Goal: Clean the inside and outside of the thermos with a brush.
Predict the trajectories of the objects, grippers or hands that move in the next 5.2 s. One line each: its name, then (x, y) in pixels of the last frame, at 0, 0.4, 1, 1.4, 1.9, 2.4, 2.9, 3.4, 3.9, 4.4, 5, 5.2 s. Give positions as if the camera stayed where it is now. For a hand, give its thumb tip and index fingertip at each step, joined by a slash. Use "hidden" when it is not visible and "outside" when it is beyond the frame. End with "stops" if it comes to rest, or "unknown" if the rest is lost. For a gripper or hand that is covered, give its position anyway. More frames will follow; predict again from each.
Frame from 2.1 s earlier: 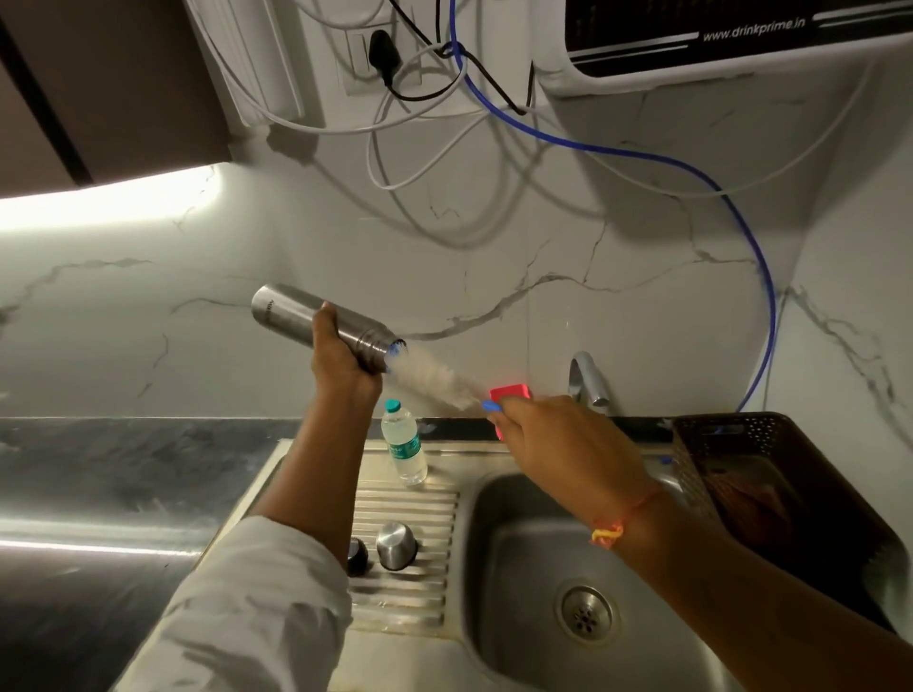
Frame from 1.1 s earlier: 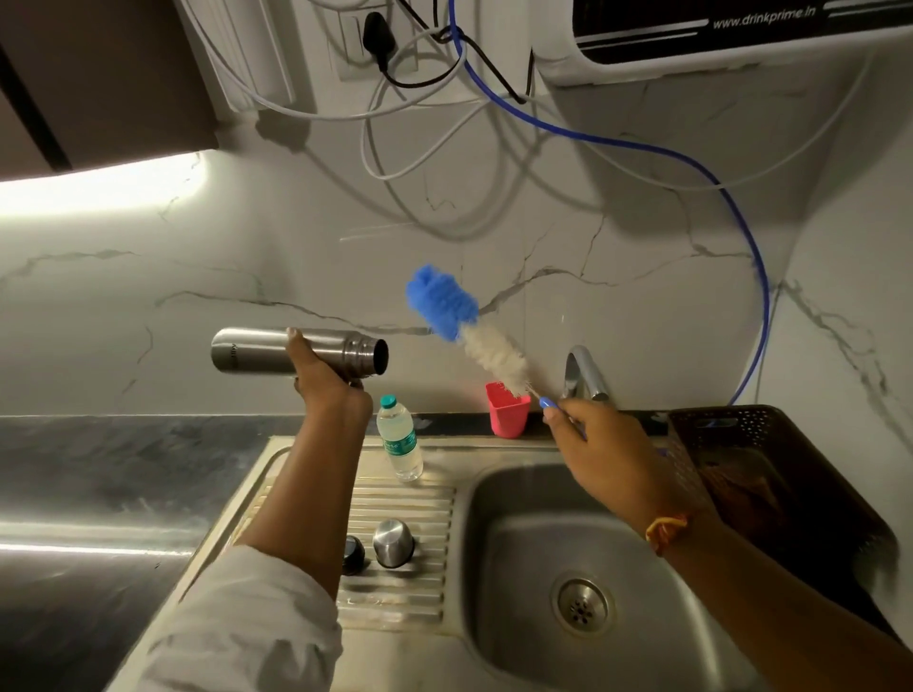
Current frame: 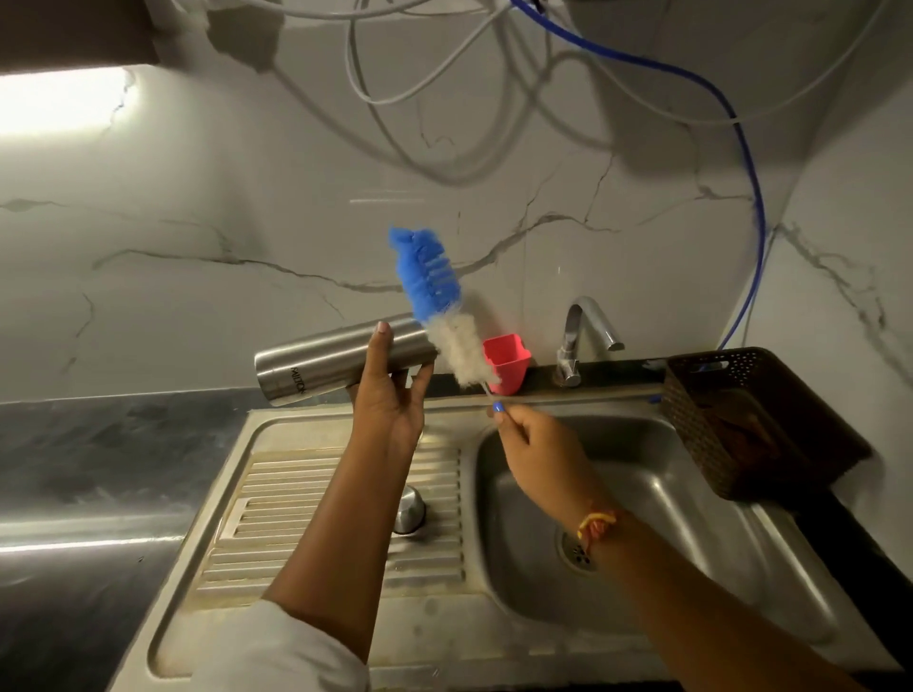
stainless steel thermos: (347, 358) (362, 351) (379, 351) (387, 341) (363, 347) (360, 349) (388, 342) (389, 337) (399, 343) (363, 336) (369, 352) (344, 353)
blue and white bottle brush: (468, 358) (495, 354) (535, 365) (545, 328) (532, 371) (568, 322) (528, 356) (534, 356) (554, 317) (531, 359) (529, 327) (537, 349)
left hand: (400, 333)/(390, 341) (416, 314)/(392, 331) (422, 302)/(408, 323) (440, 306)/(397, 321) (422, 307)/(387, 318) (398, 315)/(377, 330) (417, 317)/(406, 323) (430, 317)/(419, 314) (451, 337)/(423, 327) (430, 340)/(402, 321) (416, 338)/(394, 334) (390, 334)/(378, 334)
right hand: (499, 405)/(494, 425) (529, 401)/(515, 409) (578, 422)/(554, 419) (591, 388)/(570, 385) (585, 431)/(563, 415) (596, 391)/(571, 391) (569, 409)/(530, 415) (576, 400)/(533, 400) (601, 368)/(578, 352) (588, 398)/(564, 392) (580, 371)/(566, 385) (581, 403)/(557, 395)

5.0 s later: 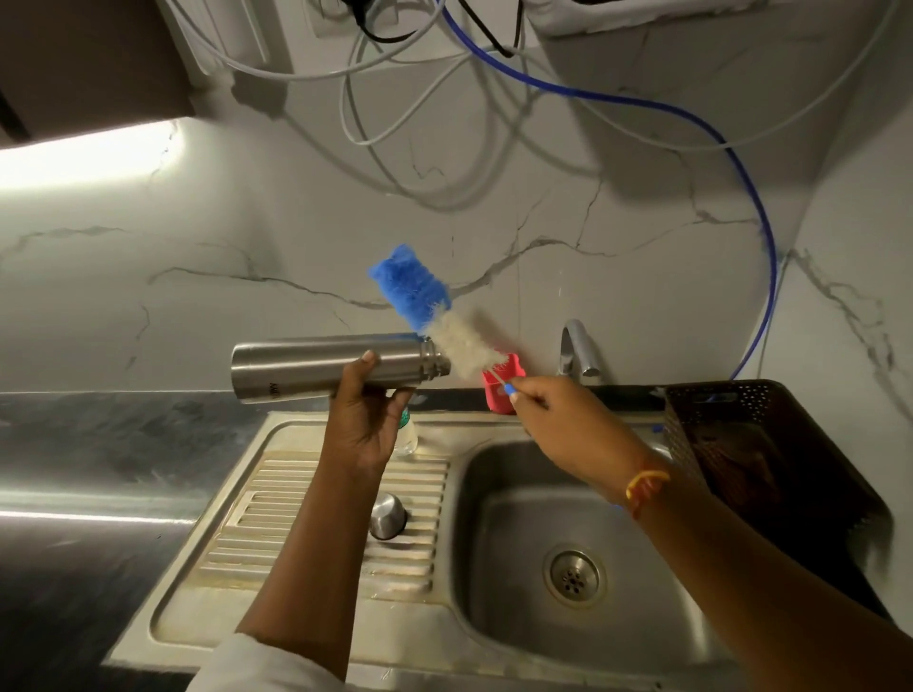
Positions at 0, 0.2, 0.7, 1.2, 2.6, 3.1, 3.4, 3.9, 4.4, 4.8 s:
stainless steel thermos: (337, 367) (315, 366) (337, 366) (310, 379) (295, 361) (283, 370) (327, 348) (374, 366) (374, 388) (407, 374)
blue and white bottle brush: (472, 351) (478, 372) (471, 369) (485, 363) (440, 402) (481, 374) (472, 341) (485, 306) (489, 340) (524, 359)
left hand: (375, 356)/(366, 351) (353, 351)/(353, 350) (368, 351)/(377, 348) (322, 348)/(339, 355) (312, 331)/(331, 340) (301, 338)/(311, 351) (357, 334)/(357, 337) (400, 364)/(392, 356) (394, 392)/(406, 390) (435, 431)/(417, 402)
right hand: (516, 395)/(509, 407) (512, 426)/(498, 417) (504, 422)/(480, 427) (517, 432)/(492, 430) (481, 442)/(461, 451) (529, 424)/(516, 438) (504, 393)/(487, 398) (459, 351)/(467, 371) (458, 367)/(459, 377) (494, 365)/(487, 386)

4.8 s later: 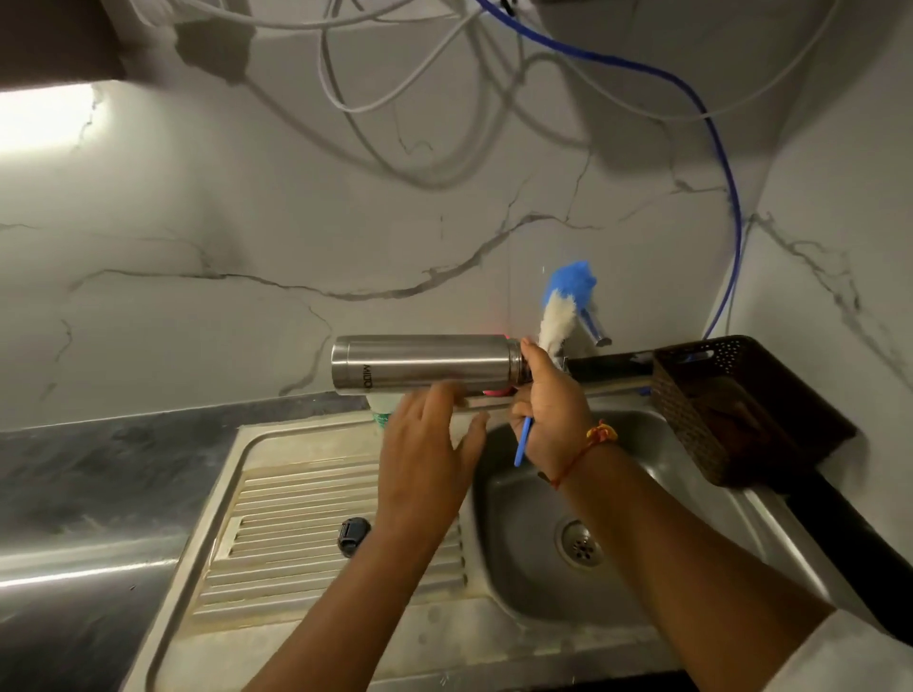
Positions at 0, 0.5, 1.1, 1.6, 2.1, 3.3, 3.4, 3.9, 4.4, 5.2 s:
stainless steel thermos: (429, 362) (462, 363) (427, 338) (389, 332) (387, 326) (388, 335) (364, 324) (413, 349) (395, 341) (430, 351)
blue and white bottle brush: (553, 334) (584, 302) (520, 337) (484, 330) (474, 349) (457, 326) (472, 352) (469, 311) (480, 304) (482, 342)
left hand: (480, 418)/(457, 389) (474, 388)/(452, 339) (443, 366)/(410, 327) (408, 356)/(368, 325) (407, 353)/(367, 332) (415, 346)/(373, 334) (401, 337)/(361, 332) (439, 337)/(408, 353) (422, 338)/(399, 347) (449, 367)/(421, 344)
right hand: (525, 343)/(515, 366) (587, 330)/(568, 358) (554, 368)/(547, 387) (526, 376)/(520, 392) (517, 385)/(523, 406) (504, 368)/(499, 396) (512, 391)/(507, 420) (506, 362)/(500, 389) (519, 348)/(506, 376) (522, 380)/(511, 410)

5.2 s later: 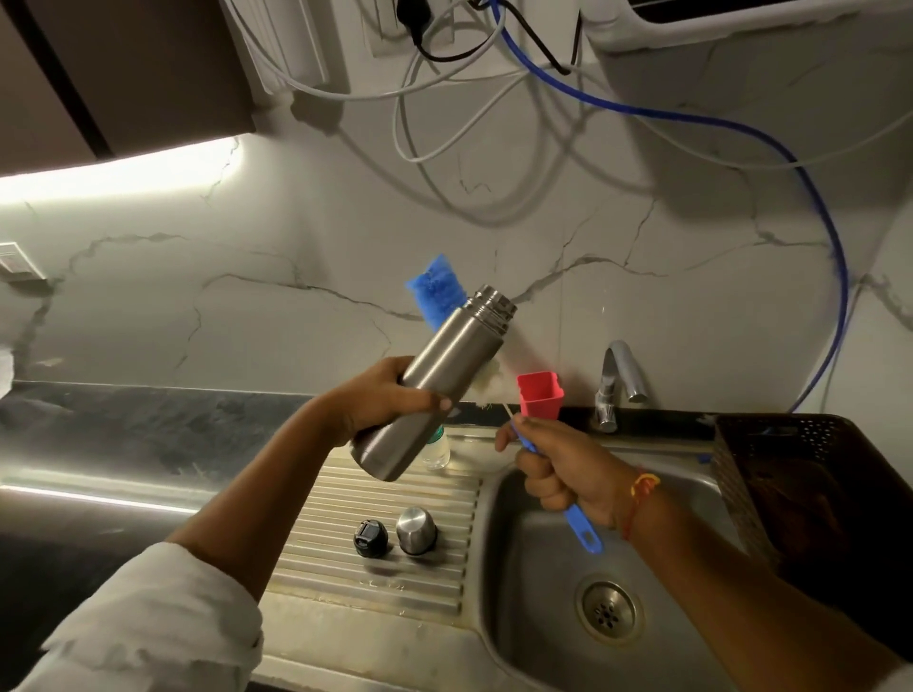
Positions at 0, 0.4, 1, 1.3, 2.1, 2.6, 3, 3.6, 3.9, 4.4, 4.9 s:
stainless steel thermos: (435, 382) (404, 378) (387, 383) (390, 384) (425, 378) (404, 370) (376, 353) (419, 369) (429, 366) (450, 356) (443, 360)
blue and white bottle brush: (488, 381) (483, 389) (529, 371) (463, 391) (460, 384) (460, 387) (492, 386) (467, 410) (478, 405) (489, 400) (488, 390)
left hand: (443, 401)/(435, 374) (425, 414)/(422, 383) (395, 400)/(378, 371) (406, 402)/(380, 373) (437, 394)/(411, 373) (424, 371)/(393, 365) (403, 355)/(370, 355) (440, 402)/(415, 356) (445, 399)/(418, 354) (469, 385)/(439, 343) (441, 411)/(436, 346)
right hand: (521, 424)/(505, 453) (520, 431)/(504, 459) (557, 418)/(537, 439) (502, 434)/(496, 450) (496, 434)/(489, 432) (497, 440)/(490, 447) (514, 447)/(492, 459) (503, 453)/(483, 468) (516, 456)/(491, 469) (515, 447)/(488, 458) (519, 434)/(495, 448)

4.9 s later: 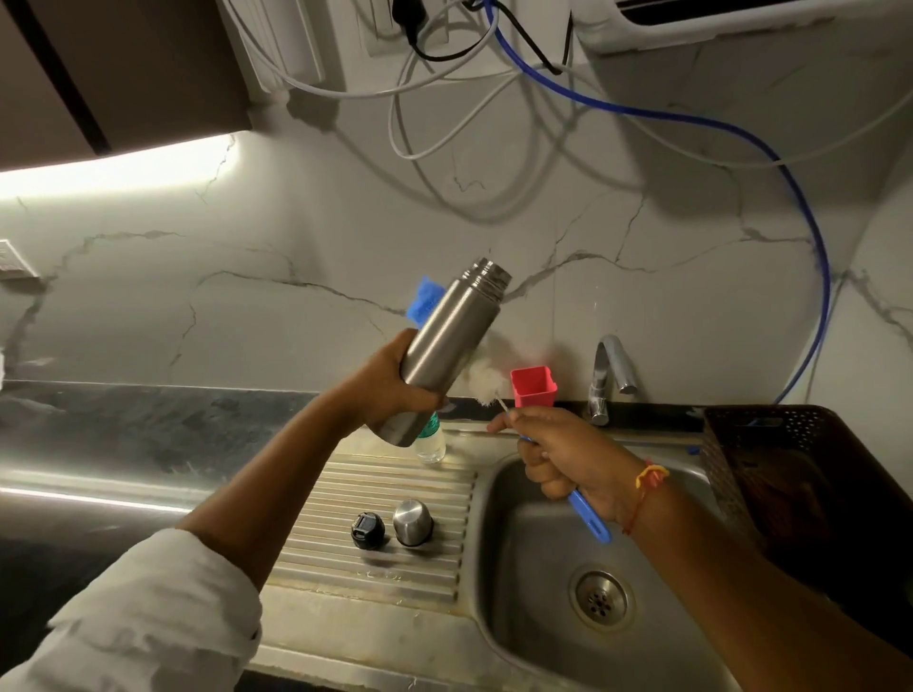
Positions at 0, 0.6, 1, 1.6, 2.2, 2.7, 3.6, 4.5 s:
stainless steel thermos: (439, 352) (457, 355) (456, 352) (451, 340) (453, 340) (465, 330) (471, 331) (443, 302)
blue and white bottle brush: (484, 380) (486, 386) (473, 392) (477, 394) (486, 377) (548, 361) (499, 392) (482, 404)
left hand: (437, 402)/(432, 339) (448, 406)/(442, 345) (440, 392)/(436, 331) (457, 378)/(427, 345) (459, 394)/(452, 352) (462, 364)/(439, 345) (411, 340)/(420, 343) (390, 334)/(408, 333)
right hand: (513, 423)/(490, 436) (514, 421)/(494, 434) (507, 430)/(490, 444) (503, 446)/(480, 453) (495, 421)/(475, 428) (555, 419)/(536, 422) (533, 447)/(524, 444) (524, 461)/(513, 449)

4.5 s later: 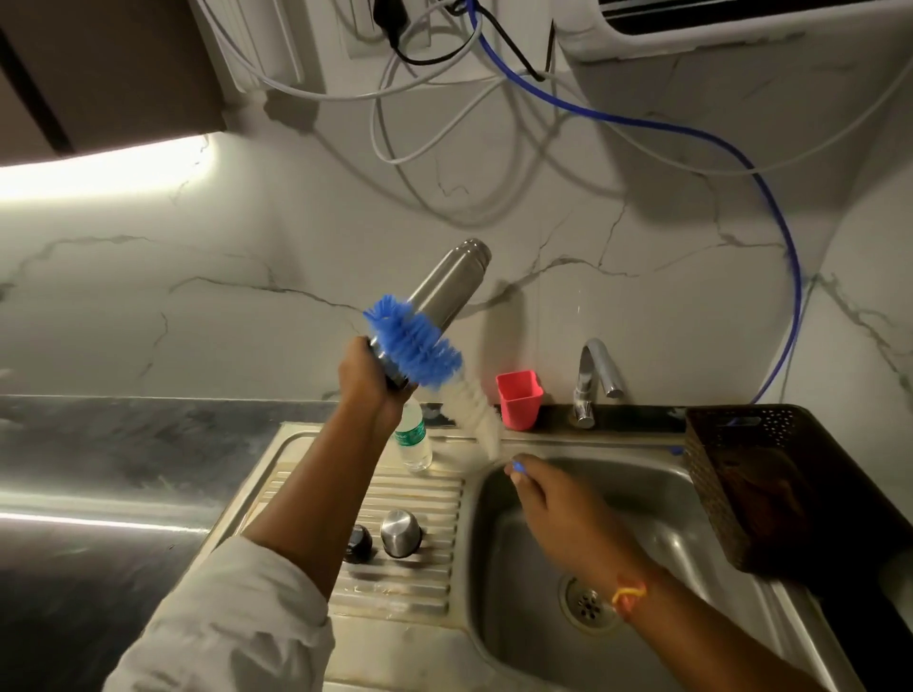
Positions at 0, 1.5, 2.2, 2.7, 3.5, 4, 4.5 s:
stainless steel thermos: (429, 310) (474, 334) (473, 348) (467, 342) (416, 347) (396, 360) (408, 362)
blue and white bottle brush: (472, 412) (492, 401) (475, 408) (482, 408) (508, 374) (516, 384) (518, 360)
left hand: (376, 343)/(394, 341) (412, 369)/(440, 382) (404, 374)/(431, 388) (423, 356)/(438, 376) (457, 352)/(446, 350) (447, 345)/(432, 347) (458, 352)/(438, 348)
right hand: (516, 469)/(504, 457) (527, 444)/(504, 452) (507, 439)/(487, 449) (508, 451)/(487, 455) (532, 421)/(527, 434) (536, 437)/(536, 447) (533, 411)/(530, 424)

